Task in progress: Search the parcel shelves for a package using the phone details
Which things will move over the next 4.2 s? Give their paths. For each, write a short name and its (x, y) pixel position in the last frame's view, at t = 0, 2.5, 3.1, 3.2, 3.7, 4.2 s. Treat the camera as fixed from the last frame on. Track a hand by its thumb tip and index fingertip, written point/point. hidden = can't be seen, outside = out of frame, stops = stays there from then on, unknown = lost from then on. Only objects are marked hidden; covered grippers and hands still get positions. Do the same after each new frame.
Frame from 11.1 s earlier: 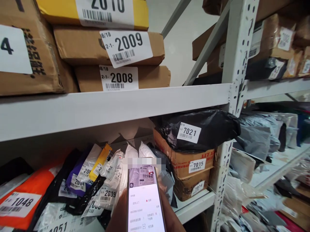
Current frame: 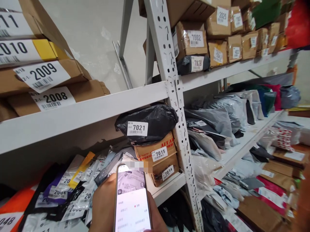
smartphone: (132, 203) outside outside outside hidden hidden
right hand: outside/(131, 190) outside outside outside unknown

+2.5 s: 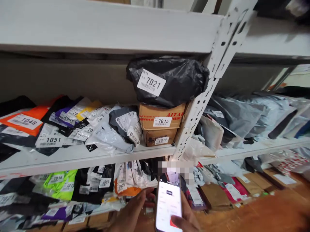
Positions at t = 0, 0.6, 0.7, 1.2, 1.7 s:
smartphone: (169, 202) outside outside outside outside
left hand: (144, 191)/(153, 189) (129, 230)/(142, 223) outside/(136, 231) outside outside
right hand: (170, 214)/(168, 187) outside/(146, 216) outside/(142, 225) outside outside

